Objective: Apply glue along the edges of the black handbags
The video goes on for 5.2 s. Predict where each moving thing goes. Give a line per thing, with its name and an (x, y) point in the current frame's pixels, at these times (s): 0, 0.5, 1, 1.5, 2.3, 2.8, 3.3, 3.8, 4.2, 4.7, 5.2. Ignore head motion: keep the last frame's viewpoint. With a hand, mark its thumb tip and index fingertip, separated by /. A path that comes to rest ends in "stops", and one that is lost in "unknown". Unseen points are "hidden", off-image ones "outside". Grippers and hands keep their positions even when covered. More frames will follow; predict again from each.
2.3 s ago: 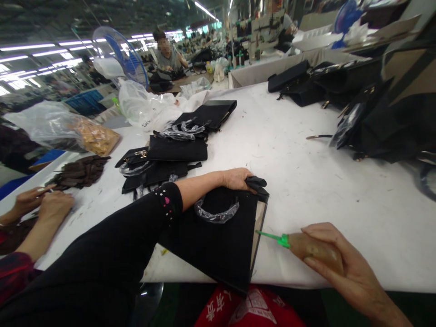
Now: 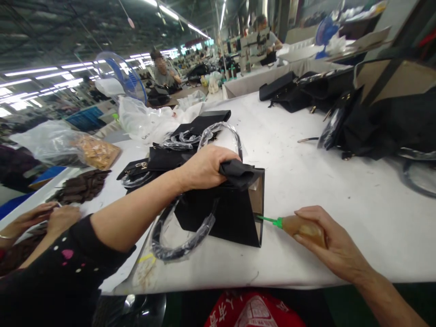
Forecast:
black handbag with plastic-wrapped handles: (219, 204) (221, 216) (220, 222) (217, 225) (215, 224) (215, 224) (214, 226) (213, 237) (213, 253) (211, 261) (210, 259)
glue bottle with green nozzle: (300, 228) (299, 224) (301, 220) (303, 235) (303, 229) (303, 229) (304, 241) (306, 252) (307, 256) (310, 254) (307, 250)
left hand: (229, 172)/(238, 172) (233, 190)/(244, 186) (237, 199)/(244, 195) (234, 203)/(241, 200) (233, 206)/(239, 202) (234, 208)/(241, 203) (233, 213)/(239, 207) (226, 228)/(235, 220) (219, 243)/(229, 232) (216, 256)/(226, 241) (216, 258)/(224, 242)
right hand: (298, 233)/(297, 217) (298, 229)/(297, 214) (294, 222)/(297, 215) (297, 234)/(298, 225) (301, 234)/(301, 219) (299, 235)/(299, 221) (301, 247)/(298, 231) (302, 250)/(298, 236) (303, 257)/(300, 241) (306, 260)/(301, 243) (306, 256)/(303, 239)

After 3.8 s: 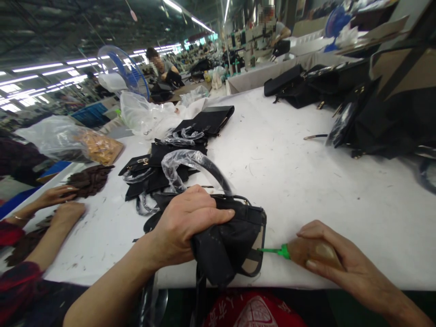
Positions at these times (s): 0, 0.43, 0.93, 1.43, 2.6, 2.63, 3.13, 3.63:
black handbag with plastic-wrapped handles: (213, 238) (213, 255) (210, 263) (209, 262) (209, 272) (209, 272) (209, 273) (208, 275)
glue bottle with green nozzle: (311, 254) (312, 258) (316, 257) (312, 252) (318, 276) (318, 279) (322, 272) (320, 270)
left hand: (227, 229)/(236, 220) (219, 244)/(231, 233) (215, 258)/(227, 242) (215, 260)/(225, 243) unknown
right hand: (306, 252)/(303, 238) (308, 259)/(305, 242) (311, 263)/(306, 245) (311, 258)/(308, 241) (310, 273)/(306, 259) (309, 275)/(305, 261) (310, 274)/(309, 257) (313, 274)/(314, 254)

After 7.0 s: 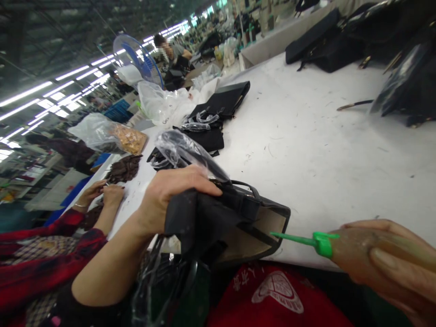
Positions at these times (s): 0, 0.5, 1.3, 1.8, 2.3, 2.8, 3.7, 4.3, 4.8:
black handbag with plastic-wrapped handles: (221, 223) (226, 207) (237, 174) (238, 179) (212, 175) (225, 185) (228, 182) (234, 208) (238, 210)
glue bottle with green nozzle: hidden hidden (373, 93) (269, 121) (251, 123) (246, 122) (348, 170) (341, 195) (319, 178)
left hand: (217, 208)/(219, 197) (219, 181)/(232, 178) (214, 222)/(205, 221) (224, 191)/(225, 191) (242, 146)/(226, 127) (242, 163)/(237, 139) (240, 136)/(249, 128) (255, 174)/(253, 168) (255, 171)/(255, 168)

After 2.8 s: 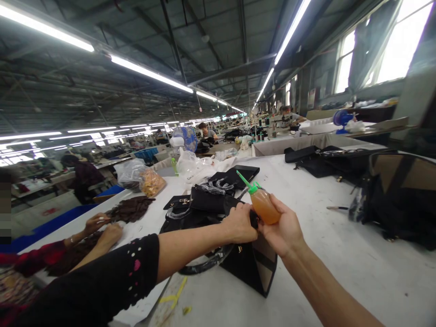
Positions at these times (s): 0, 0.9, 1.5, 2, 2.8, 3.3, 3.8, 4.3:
black handbag with plastic-wrapped handles: (238, 253) (241, 251) (238, 287) (241, 292) stops
glue bottle with green nozzle: (264, 206) (343, 266) (346, 296) (323, 270) (317, 266) (320, 267) (322, 283) (322, 285)
left hand: (256, 235)/(253, 213) (256, 211)/(263, 207) (263, 250)/(261, 242) (263, 246)/(263, 243) stops
right hand: (269, 196)/(263, 194) (347, 250)/(332, 244) (339, 286)/(340, 278) (317, 266)/(323, 260) (312, 268)/(316, 259) (313, 267)/(317, 259) (315, 279)/(317, 272) (317, 287)/(319, 279)

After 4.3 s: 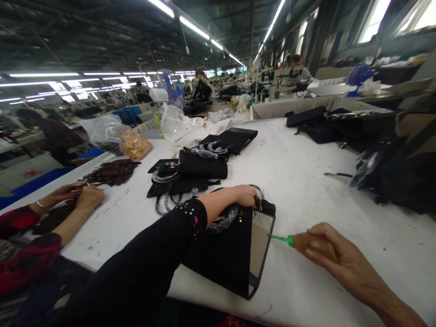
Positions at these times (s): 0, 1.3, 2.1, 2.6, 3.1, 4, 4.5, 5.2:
black handbag with plastic-wrapped handles: (230, 247) (230, 245) (229, 244) (230, 247) (229, 247) (228, 247) (227, 247) (227, 236)
glue bottle with green nozzle: (311, 245) (310, 275) (312, 274) (313, 284) (313, 287) (314, 296) (312, 294) (310, 256)
left hand: (257, 209)/(253, 206) (259, 208)/(252, 206) (257, 208)/(253, 206) (258, 208)/(253, 206) (259, 208)/(253, 206) (259, 208)/(252, 206) (258, 206)/(251, 204) (242, 228)/(247, 223)
right hand: (307, 248)/(308, 240) (306, 273)/(304, 261) (310, 281)/(307, 266) (308, 288)/(305, 273) (310, 295)/(307, 283) (309, 298)/(307, 284) (307, 292)/(307, 285) (304, 257)/(307, 247)

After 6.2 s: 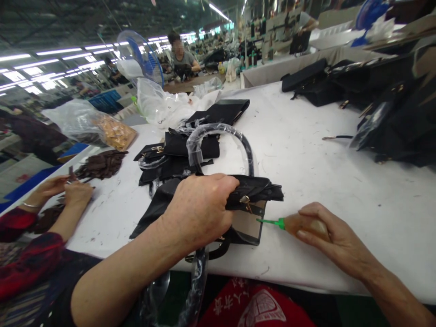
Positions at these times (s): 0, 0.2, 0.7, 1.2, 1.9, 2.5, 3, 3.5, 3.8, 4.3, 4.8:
black handbag with plastic-wrapped handles: (211, 213) (211, 216) (211, 220) (211, 233) (215, 238) (214, 241) (215, 246) (214, 249) stops
glue bottle with green nozzle: (303, 226) (305, 237) (306, 233) (306, 235) (307, 246) (306, 240) (311, 256) (307, 255) (307, 257) (312, 266) (312, 265)
left hand: (224, 202)/(234, 191) (221, 204)/(233, 193) (224, 215)/(234, 201) (231, 228)/(236, 209) (229, 238)/(236, 216) (228, 240)/(235, 217) (224, 249)/(235, 222) (225, 252)/(236, 224) (226, 254)/(236, 224) (226, 258)/(234, 226) (225, 258)/(235, 227)
right hand: (300, 229)/(300, 219) (300, 234)/(300, 224) (301, 237)/(302, 225) (301, 237)/(300, 226) (300, 242)/(300, 234) (302, 245)/(301, 233) (303, 255)/(303, 243) (302, 256)/(303, 246) (301, 257)/(302, 244) (309, 270)/(305, 250) (307, 265)/(303, 246)

